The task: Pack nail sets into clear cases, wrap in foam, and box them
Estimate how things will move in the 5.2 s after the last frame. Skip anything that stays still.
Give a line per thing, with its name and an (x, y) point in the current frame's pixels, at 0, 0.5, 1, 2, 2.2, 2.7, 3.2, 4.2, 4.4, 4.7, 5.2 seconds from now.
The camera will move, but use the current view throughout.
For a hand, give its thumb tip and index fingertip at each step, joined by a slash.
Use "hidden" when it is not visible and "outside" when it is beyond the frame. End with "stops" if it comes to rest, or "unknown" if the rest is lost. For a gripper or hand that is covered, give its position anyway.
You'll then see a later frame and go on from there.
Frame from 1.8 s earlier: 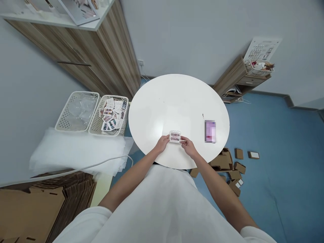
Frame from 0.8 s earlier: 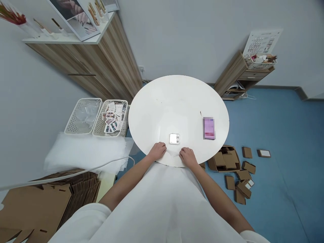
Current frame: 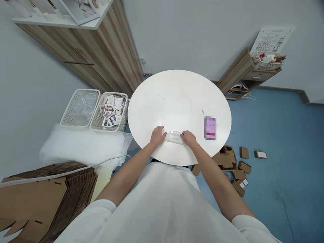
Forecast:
white foam wrap: (174, 132) (176, 131) (174, 134) (172, 138) (174, 138) (174, 136) (174, 137) (174, 137) (175, 135) stops
left hand: (166, 135)/(165, 130) (171, 144)/(175, 140) (171, 145)/(174, 141) (170, 143)/(170, 141) (170, 140)/(170, 136) (164, 134)/(163, 131) (168, 145)/(172, 137) (168, 136)/(168, 131) (168, 133)/(165, 129) (167, 133)/(163, 127) (169, 134)/(167, 127)
right hand: (182, 135)/(182, 137) (183, 135)/(183, 132) (176, 146)/(176, 140) (176, 143)/(176, 140) (180, 140)/(179, 137) (186, 140)/(186, 134) (177, 147)/(176, 138) (181, 138)/(181, 137) (184, 136)/(185, 135) (189, 138)/(190, 135) (191, 143)/(193, 138)

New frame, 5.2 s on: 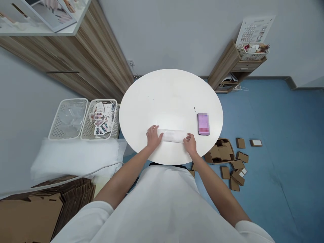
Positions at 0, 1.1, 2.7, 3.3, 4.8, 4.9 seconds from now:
left hand: (163, 135)/(160, 128) (174, 151)/(177, 143) (163, 135)/(156, 132) (170, 141)/(171, 139) (165, 148)/(170, 136) (165, 152)/(170, 140)
right hand: (185, 141)/(187, 136) (181, 140)/(180, 138) (173, 141)/(170, 135) (173, 140)/(171, 135) (174, 148)/(169, 136) (175, 153)/(169, 140)

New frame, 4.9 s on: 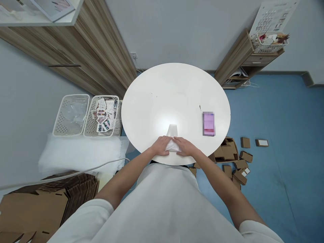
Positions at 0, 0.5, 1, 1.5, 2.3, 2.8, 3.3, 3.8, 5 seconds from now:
white foam wrap: (172, 140) (172, 135) (172, 135) (172, 135) (174, 135) (170, 133) (141, 121) (134, 115) (133, 115)
left hand: (168, 152)/(173, 140) (170, 144)/(168, 136) (169, 137)/(167, 133) (168, 135)/(165, 132) (169, 139)/(167, 132) (166, 140)/(165, 131) (138, 131)/(136, 122) (132, 124)/(129, 115) (130, 131)/(128, 125)
right hand: (178, 153)/(172, 140) (175, 143)/(173, 140) (177, 139)/(178, 133) (177, 138)/(179, 135) (180, 144)/(178, 134) (176, 141)/(175, 133) (144, 129)/(147, 121) (135, 122)/(139, 114) (144, 136)/(146, 131)

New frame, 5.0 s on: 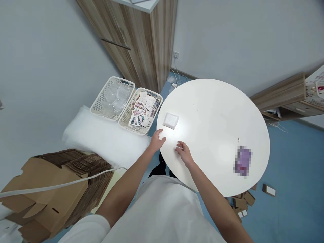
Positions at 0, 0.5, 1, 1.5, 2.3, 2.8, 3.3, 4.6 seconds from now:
brown cardboard mailer box: (45, 192) (45, 192) (45, 192) (48, 197) (42, 201) (33, 205) (31, 210) (193, 173)
left hand: (165, 137)/(163, 129) (137, 175)/(134, 167) (43, 242)/outside (70, 216)/(69, 211) (56, 218)/(66, 213) (49, 229)/(60, 221) outside/(40, 236) (169, 170)/(168, 161)
right hand: (177, 148)/(178, 142) (162, 162)/(160, 157) (112, 179)/(107, 168) (81, 178)/(74, 170) (81, 197)/(82, 196) (64, 193)/(74, 169) (58, 186)/(64, 174) (221, 181)/(217, 170)

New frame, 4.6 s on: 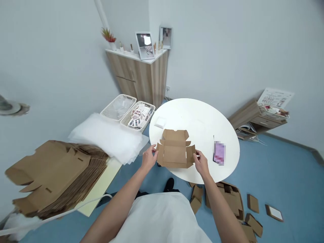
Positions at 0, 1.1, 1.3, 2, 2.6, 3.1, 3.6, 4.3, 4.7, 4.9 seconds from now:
brown cardboard mailer box: (175, 149) (187, 145) (187, 144) (187, 140) (187, 139) (185, 139) (186, 140) (183, 140) stops
left hand: (157, 150)/(157, 144) (170, 151)/(163, 144) (172, 156)/(167, 155) (174, 152)/(173, 153) (174, 148)/(174, 149) (168, 147)/(166, 142) (169, 145)/(169, 141) (173, 143)/(172, 142) (169, 146)/(169, 144) (169, 146)/(169, 144)
right hand: (195, 153)/(194, 149) (203, 158)/(205, 153) (201, 153)/(200, 148) (192, 149)/(194, 140) (185, 155)/(193, 142) unknown

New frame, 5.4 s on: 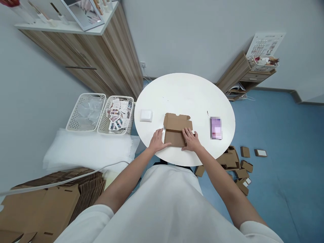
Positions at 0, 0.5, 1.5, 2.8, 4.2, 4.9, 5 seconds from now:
brown cardboard mailer box: (177, 130) (178, 129) (181, 127) (183, 125) (188, 126) stops
left hand: (170, 144)/(164, 129) (175, 148)/(175, 129) (181, 145)/(178, 126) (174, 138)/(173, 135) (180, 142)/(173, 137) (144, 121)/(137, 118) (142, 118)/(136, 116)
right hand: (182, 149)/(183, 130) (185, 147)/(185, 128) (192, 136)/(192, 131) (192, 134)/(194, 134) (202, 137)/(200, 134) (160, 126)/(160, 121) (155, 122)/(156, 119)

